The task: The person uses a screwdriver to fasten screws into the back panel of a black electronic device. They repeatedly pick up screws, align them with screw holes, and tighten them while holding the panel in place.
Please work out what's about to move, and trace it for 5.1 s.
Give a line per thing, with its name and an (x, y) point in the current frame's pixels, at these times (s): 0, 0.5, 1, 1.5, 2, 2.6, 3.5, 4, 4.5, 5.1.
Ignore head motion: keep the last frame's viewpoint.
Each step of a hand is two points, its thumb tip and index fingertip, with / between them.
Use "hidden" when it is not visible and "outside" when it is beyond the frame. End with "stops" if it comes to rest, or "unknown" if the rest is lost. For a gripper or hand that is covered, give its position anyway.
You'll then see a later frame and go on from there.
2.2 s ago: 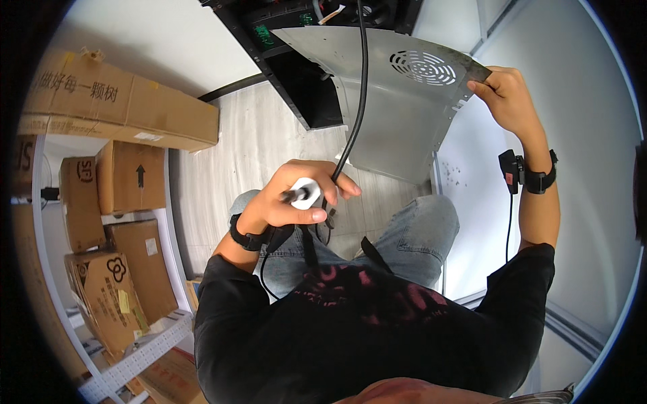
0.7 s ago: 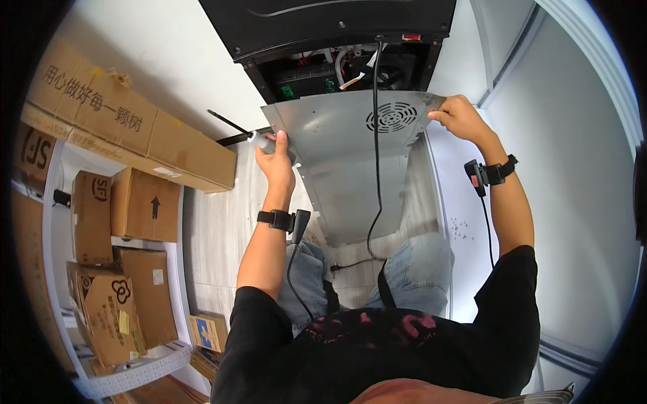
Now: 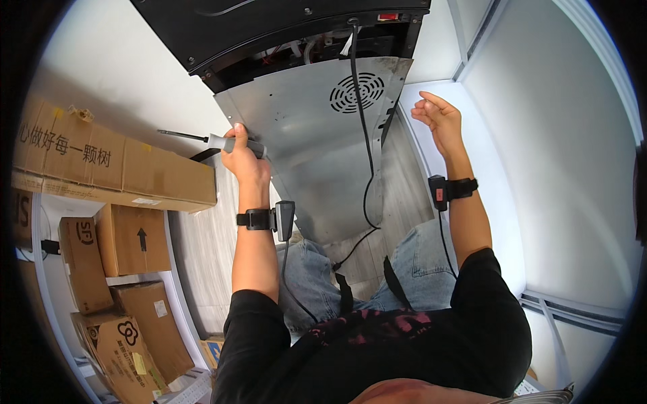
gray metal back panel with vent: (321, 141) (326, 141) (324, 130) (329, 131) (328, 128) (328, 129) (328, 125) (327, 127) (329, 130) (331, 133)
gray-handled screwdriver: (216, 141) (217, 138) (217, 134) (217, 133) (217, 129) (213, 127) (212, 128) (214, 129) (241, 122) (273, 106)
left hand: (238, 123)/(238, 128) (239, 120)/(240, 126) (241, 114)/(242, 119) (243, 111)/(243, 119) (242, 110)/(242, 121) (242, 109)/(236, 127) (238, 109)/(236, 120) (239, 108)/(231, 120) (257, 104)/(245, 101) (286, 105)/(256, 84)
right hand: (428, 99)/(421, 97) (408, 102)/(406, 94) (404, 84)/(410, 85) (406, 84)/(412, 86) (404, 82)/(411, 85) (402, 81)/(409, 85) (399, 82)/(417, 87) (400, 78)/(409, 72) stops

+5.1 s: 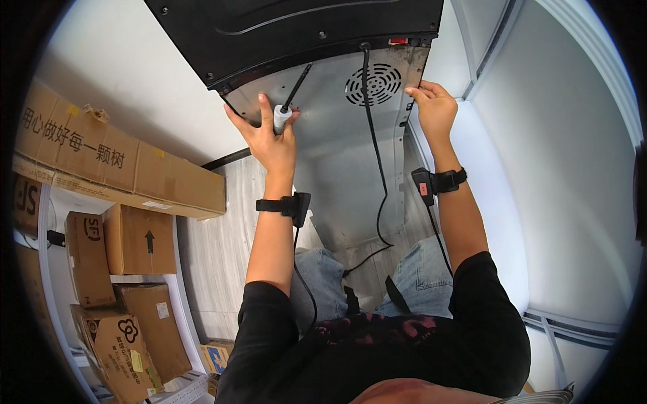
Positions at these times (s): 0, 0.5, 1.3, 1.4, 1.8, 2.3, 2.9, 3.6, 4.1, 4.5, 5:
small silver screw: hidden hidden (421, 85) (417, 80) (417, 72) (417, 72) (417, 72) (416, 70) (415, 72) (416, 70) (408, 68)
left hand: (295, 113)/(266, 90) (286, 111)/(259, 91) stops
right hand: (409, 89)/(419, 84) (406, 88)/(416, 84) (423, 87)/(423, 80) (419, 82)/(420, 77) (417, 76)/(417, 73) (415, 71)/(417, 74) (415, 74)/(418, 74) (412, 72)/(417, 79) (414, 74)/(420, 81) (414, 72)/(419, 76) (394, 89)/(399, 91)

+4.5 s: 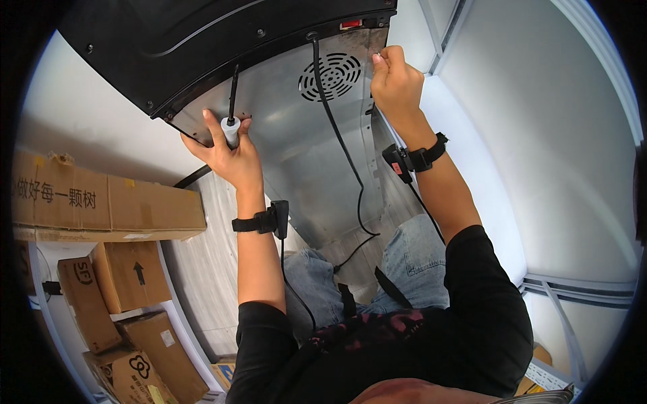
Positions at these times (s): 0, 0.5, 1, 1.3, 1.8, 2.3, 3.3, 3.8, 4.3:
gray metal back panel with vent: (305, 137) (298, 142) (292, 145) (288, 153) (292, 146) (295, 147) (293, 148) (292, 146) (297, 137)
gray-handled screwdriver: (231, 125) (232, 124) (239, 121) (261, 99) (431, 82) (403, 71) (398, 76) (397, 76) (410, 90)
left hand: (242, 120)/(207, 105) (242, 121)/(206, 108) (244, 122)/(217, 104) (261, 130)/(216, 102) (247, 126)/(197, 115) (245, 126)/(187, 122) (247, 124)/(191, 124) (261, 122)/(187, 124) (252, 120)/(183, 127)
right hand: (377, 56)/(383, 59) (355, 80)/(362, 81) (235, 135)/(246, 117) (252, 106)/(262, 89) (391, 72)/(417, 61) (365, 68)/(394, 70) (366, 69)/(389, 73) (364, 68)/(389, 74) (389, 82)/(395, 88)

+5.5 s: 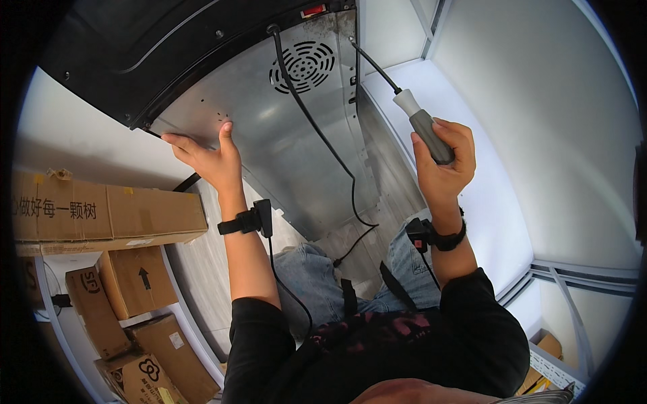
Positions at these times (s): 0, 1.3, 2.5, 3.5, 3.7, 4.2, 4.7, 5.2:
gray-handled screwdriver: (405, 100) (397, 88) (396, 87) (404, 84) (397, 87) (402, 82) (406, 81) (398, 76)
small silver screw: (352, 40) (349, 35) (329, 37) (335, 37) (330, 42) (329, 43) (318, 48) (306, 49)
right hand: (417, 136)/(434, 125) (420, 141)/(419, 126) (420, 145)/(418, 124) (432, 131)/(442, 111) (433, 132)/(448, 114) (422, 138)/(435, 109) (427, 130)/(449, 99) (439, 114)/(461, 90)

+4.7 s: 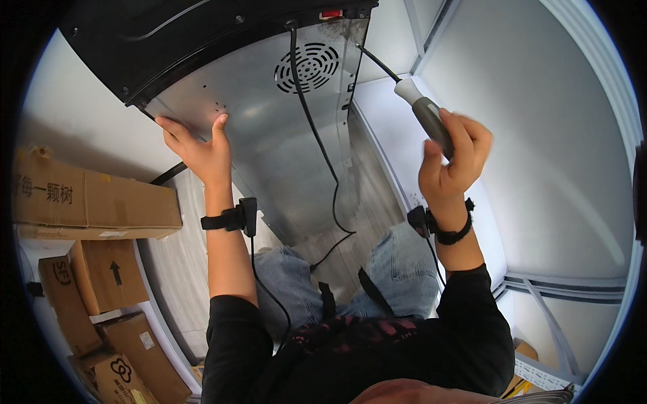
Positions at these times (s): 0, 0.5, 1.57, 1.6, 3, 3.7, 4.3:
gray-handled screwdriver: (406, 90) (402, 85) (408, 90) (406, 92) (465, 129) (444, 192) (432, 187)
left hand: (226, 113)/(156, 118) (224, 113)/(155, 119) (224, 112)/(154, 119) (224, 112)/(154, 119) (240, 118)/(206, 102) (400, 195)/(401, 188) (397, 176)/(397, 179)
right hand: (421, 137)/(445, 110) (435, 122)/(458, 102) (424, 127)/(448, 110) (421, 129)/(445, 110) (476, 160)/(460, 151) (441, 204)/(437, 200) (434, 202)/(436, 193)

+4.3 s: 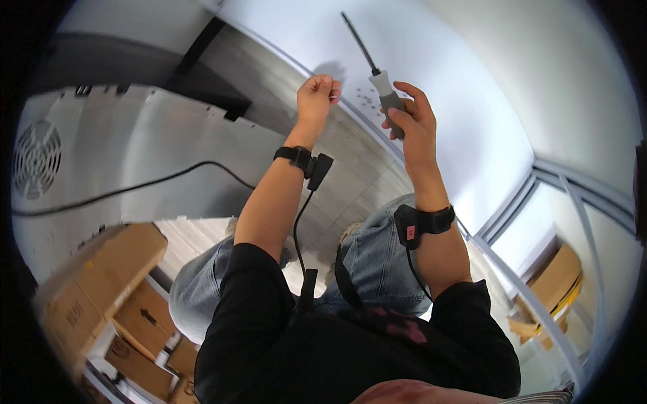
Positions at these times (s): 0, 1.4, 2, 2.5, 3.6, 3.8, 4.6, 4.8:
gray metal back panel with vent: (126, 162) (126, 162) (126, 162) (126, 162) (120, 163) (123, 161) (137, 140) (136, 139)
gray-handled screwdriver: (381, 83) (144, 268) (123, 277) (72, 270) (55, 256) (54, 255) (110, 275) (108, 273)
small silver screw: hidden (87, 254) (58, 254) hidden hidden hidden (56, 234) (56, 233)
left hand: (329, 78)/(333, 81) (79, 253)/(88, 251) (53, 288)/(53, 274) (61, 262)/(47, 257) (69, 231)/(42, 253) (77, 222)/(45, 246) (78, 219)/(59, 232) (77, 219)/(59, 232)
right hand: (392, 110)/(393, 89) (175, 289)/(140, 277) (132, 298)/(127, 269) (85, 289)/(77, 267) (64, 279)/(60, 244) (63, 278)/(57, 242) (135, 301)/(121, 287) (132, 299)/(119, 284)

